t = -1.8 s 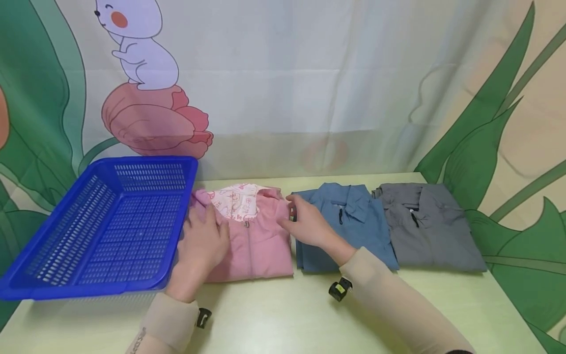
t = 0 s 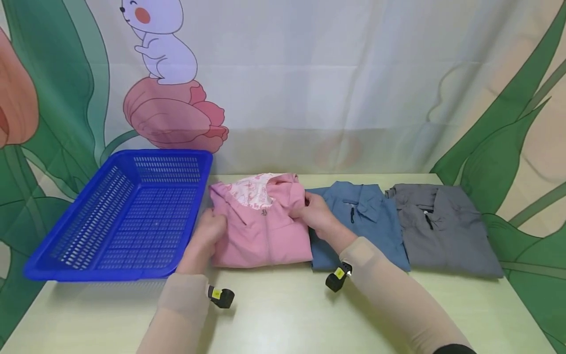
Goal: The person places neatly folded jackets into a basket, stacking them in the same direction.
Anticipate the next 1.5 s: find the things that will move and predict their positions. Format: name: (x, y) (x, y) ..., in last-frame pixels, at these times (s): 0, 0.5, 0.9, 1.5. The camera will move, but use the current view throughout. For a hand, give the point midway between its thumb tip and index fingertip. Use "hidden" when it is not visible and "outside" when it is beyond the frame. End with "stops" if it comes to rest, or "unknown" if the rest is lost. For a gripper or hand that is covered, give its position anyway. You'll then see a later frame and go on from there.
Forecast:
pink folded jacket: (262, 221) (265, 213) (272, 206) (256, 199)
left hand: (219, 210) (229, 202) (233, 196) (215, 187)
right hand: (284, 201) (290, 194) (296, 188) (286, 177)

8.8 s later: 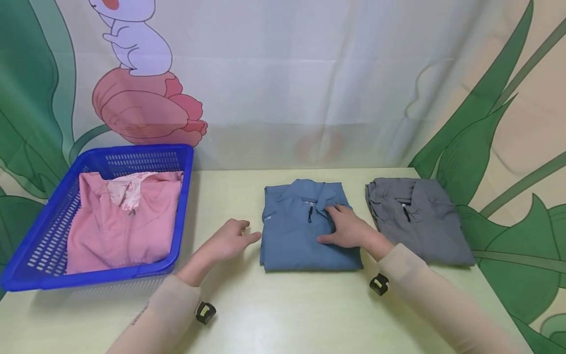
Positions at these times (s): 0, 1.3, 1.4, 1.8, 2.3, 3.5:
blue folded jacket: (310, 225) (287, 229) (287, 229) (287, 229) (287, 230) (278, 213)
left hand: (251, 223) (242, 216) (243, 215) (245, 212) (245, 210) (235, 191)
right hand: (311, 217) (315, 206) (314, 208) (311, 207) (312, 204) (305, 181)

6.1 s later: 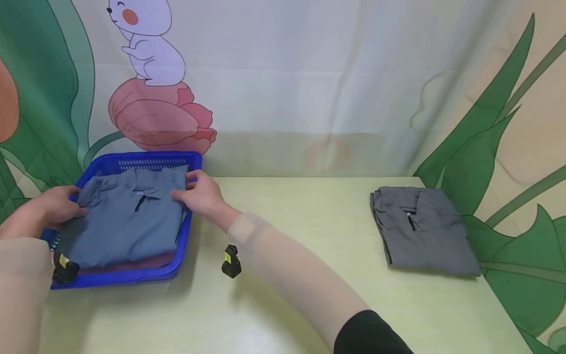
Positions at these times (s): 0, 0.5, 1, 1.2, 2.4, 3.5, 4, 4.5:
gray folded jacket: (424, 230) (424, 230) (424, 230) (424, 230) (416, 226) (386, 230) (354, 232) (321, 235)
right hand: (187, 183) (213, 195) (275, 194) (297, 199) (387, 197) (373, 214) (347, 214) (323, 215)

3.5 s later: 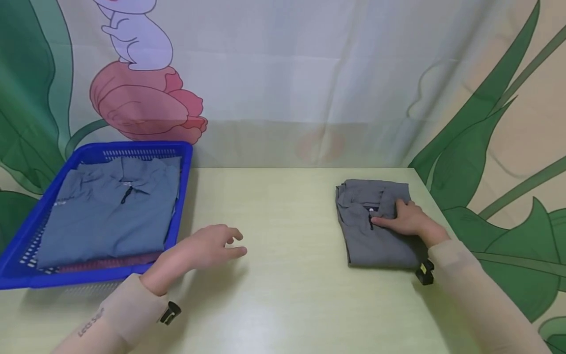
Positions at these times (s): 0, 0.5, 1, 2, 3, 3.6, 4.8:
gray folded jacket: (382, 223) (351, 225) (317, 229) (285, 237) stops
left hand: (243, 238) (245, 239) (246, 232) (241, 233) (246, 215) (250, 210) (246, 209)
right hand: (368, 207) (342, 206) (318, 208) (318, 213) (309, 219) (306, 221) (305, 209)

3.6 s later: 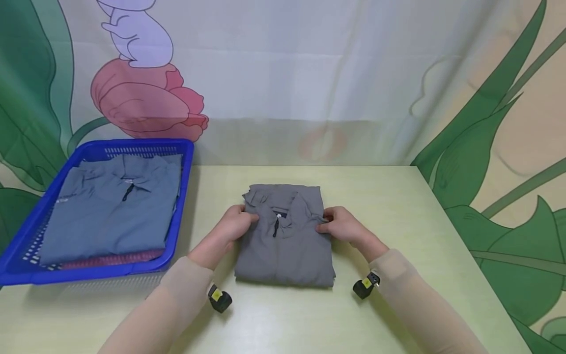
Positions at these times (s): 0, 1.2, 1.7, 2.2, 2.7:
gray folded jacket: (285, 235) (285, 234) (285, 228) (275, 216) (243, 204)
left hand: (251, 208) (247, 207) (245, 201) (233, 186) (205, 170)
right hand: (307, 219) (306, 207) (304, 199) (301, 186) (281, 172)

